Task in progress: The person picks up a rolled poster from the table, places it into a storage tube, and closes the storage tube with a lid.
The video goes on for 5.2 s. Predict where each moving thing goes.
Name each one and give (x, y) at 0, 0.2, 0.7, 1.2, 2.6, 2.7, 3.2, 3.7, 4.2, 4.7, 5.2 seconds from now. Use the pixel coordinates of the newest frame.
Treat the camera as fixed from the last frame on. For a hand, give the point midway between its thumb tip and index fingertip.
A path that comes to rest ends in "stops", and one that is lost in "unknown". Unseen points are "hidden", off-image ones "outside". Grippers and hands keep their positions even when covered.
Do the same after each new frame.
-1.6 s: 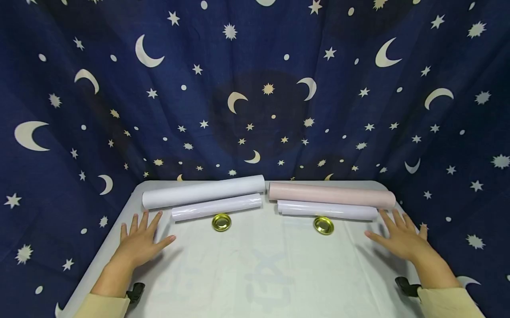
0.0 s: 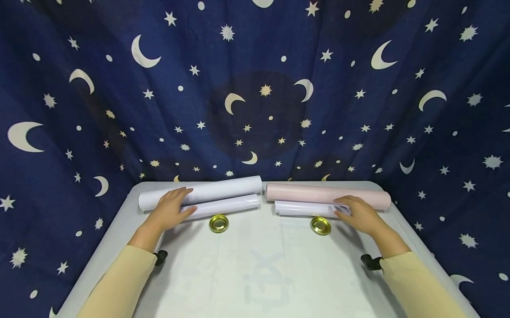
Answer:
white storage tube: (201, 193) (201, 193) (201, 193) (201, 192) (201, 194) (201, 193) (194, 192) (188, 195) (189, 202) (192, 208) (190, 213)
rolled white poster: (324, 209) (324, 209) (324, 209) (324, 210) (323, 209) (324, 209) (328, 208) (332, 205) (332, 201) (324, 200) (320, 203)
left hand: (201, 198) (202, 195) (205, 187) (205, 189) (206, 193) (206, 193) (199, 192) (191, 195) (190, 202) (192, 209) (190, 215)
right hand: (344, 207) (341, 207) (340, 207) (339, 208) (337, 211) (338, 211) (342, 210) (345, 207) (346, 202) (340, 202) (333, 204)

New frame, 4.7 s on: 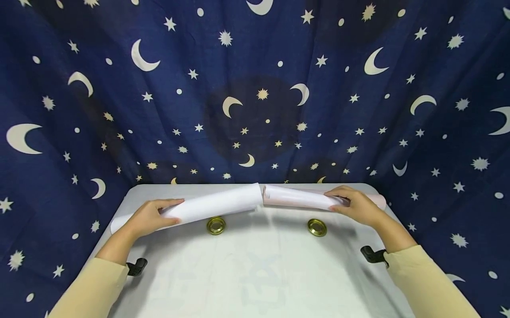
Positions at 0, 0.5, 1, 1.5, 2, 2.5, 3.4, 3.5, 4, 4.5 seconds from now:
white storage tube: (190, 209) (188, 215) (189, 218) (195, 219) (199, 223) (203, 227) stops
rolled white poster: (320, 201) (316, 204) (315, 205) (305, 208) (298, 209) (294, 212) (283, 212) stops
left hand: (190, 211) (188, 217) (189, 220) (195, 221) (200, 225) (205, 228) stops
right hand: (336, 203) (329, 205) (329, 206) (319, 208) (314, 209) (310, 211) (296, 212) (295, 213) (310, 204) (333, 202)

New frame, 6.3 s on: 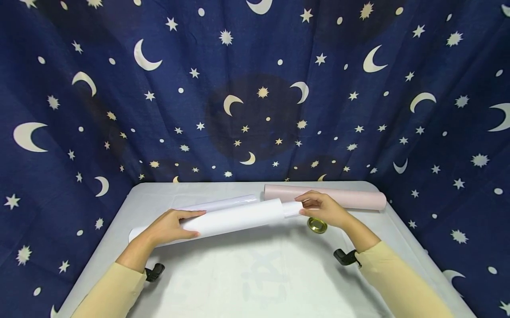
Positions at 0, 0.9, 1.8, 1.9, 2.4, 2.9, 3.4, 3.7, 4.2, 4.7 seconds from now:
white storage tube: (208, 223) (210, 224) (206, 225) (205, 225) (202, 225) (201, 225) stops
left hand: (210, 224) (212, 225) (209, 225) (208, 225) (205, 226) (204, 226) stops
right hand: (306, 207) (295, 212) (307, 210) (310, 210) (321, 215) (326, 221) (326, 224) (323, 225) (322, 225) (326, 220)

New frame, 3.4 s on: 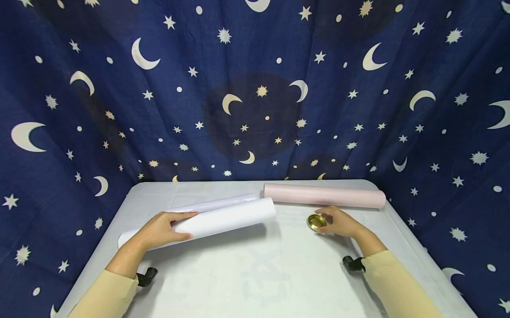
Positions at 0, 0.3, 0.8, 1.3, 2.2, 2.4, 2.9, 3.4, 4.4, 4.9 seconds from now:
gold metal lid: (317, 223) (317, 222) (317, 221) (320, 216) (308, 204) (306, 203) (295, 203) (285, 205) (276, 206) (277, 207)
right hand: (325, 222) (322, 223) (322, 224) (325, 218) (315, 206) (312, 204) (301, 204) (292, 207) (283, 208) (284, 207)

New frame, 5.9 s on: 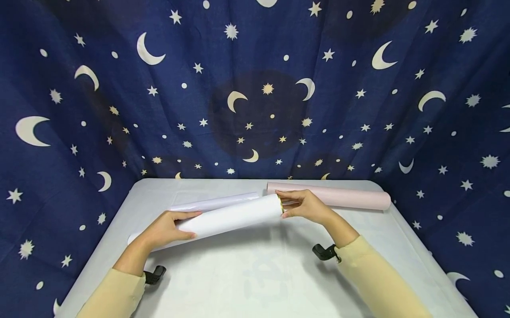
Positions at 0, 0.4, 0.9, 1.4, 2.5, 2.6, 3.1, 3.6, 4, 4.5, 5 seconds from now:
white storage tube: (207, 223) (208, 222) (206, 222) (208, 223) (202, 214) (201, 212) (196, 200) (194, 192) (195, 189) (197, 192) (198, 195)
left hand: (207, 226) (206, 224) (205, 225) (208, 225) (204, 216) (204, 213) (201, 200) (199, 192) (201, 188) (205, 191) (206, 194)
right hand: (288, 205) (285, 202) (285, 202) (286, 206) (304, 192) (307, 190) (318, 184) (326, 184) (326, 187) (327, 189) (326, 191)

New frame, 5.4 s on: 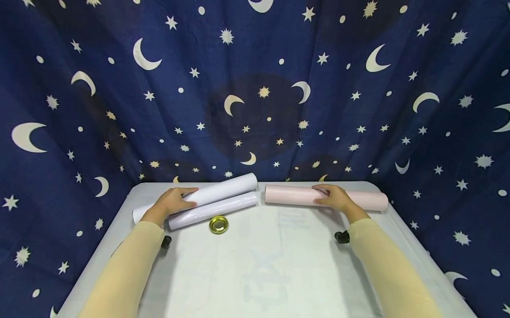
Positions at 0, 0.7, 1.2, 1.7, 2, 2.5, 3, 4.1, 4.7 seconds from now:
pink storage tube: (327, 196) (327, 197) (327, 197) (327, 198) (327, 200) (330, 203) (330, 205) (326, 211) (324, 213)
rolled white poster: (213, 210) (213, 210) (213, 210) (214, 210) (213, 211) (212, 211) (212, 212) (202, 211) (199, 210)
left hand: (204, 196) (201, 197) (201, 207) (202, 215) (202, 215) (202, 218) (202, 221) (189, 218) (186, 216)
right hand: (322, 194) (322, 196) (323, 197) (322, 197) (323, 198) (325, 201) (322, 202) (319, 207) (318, 211)

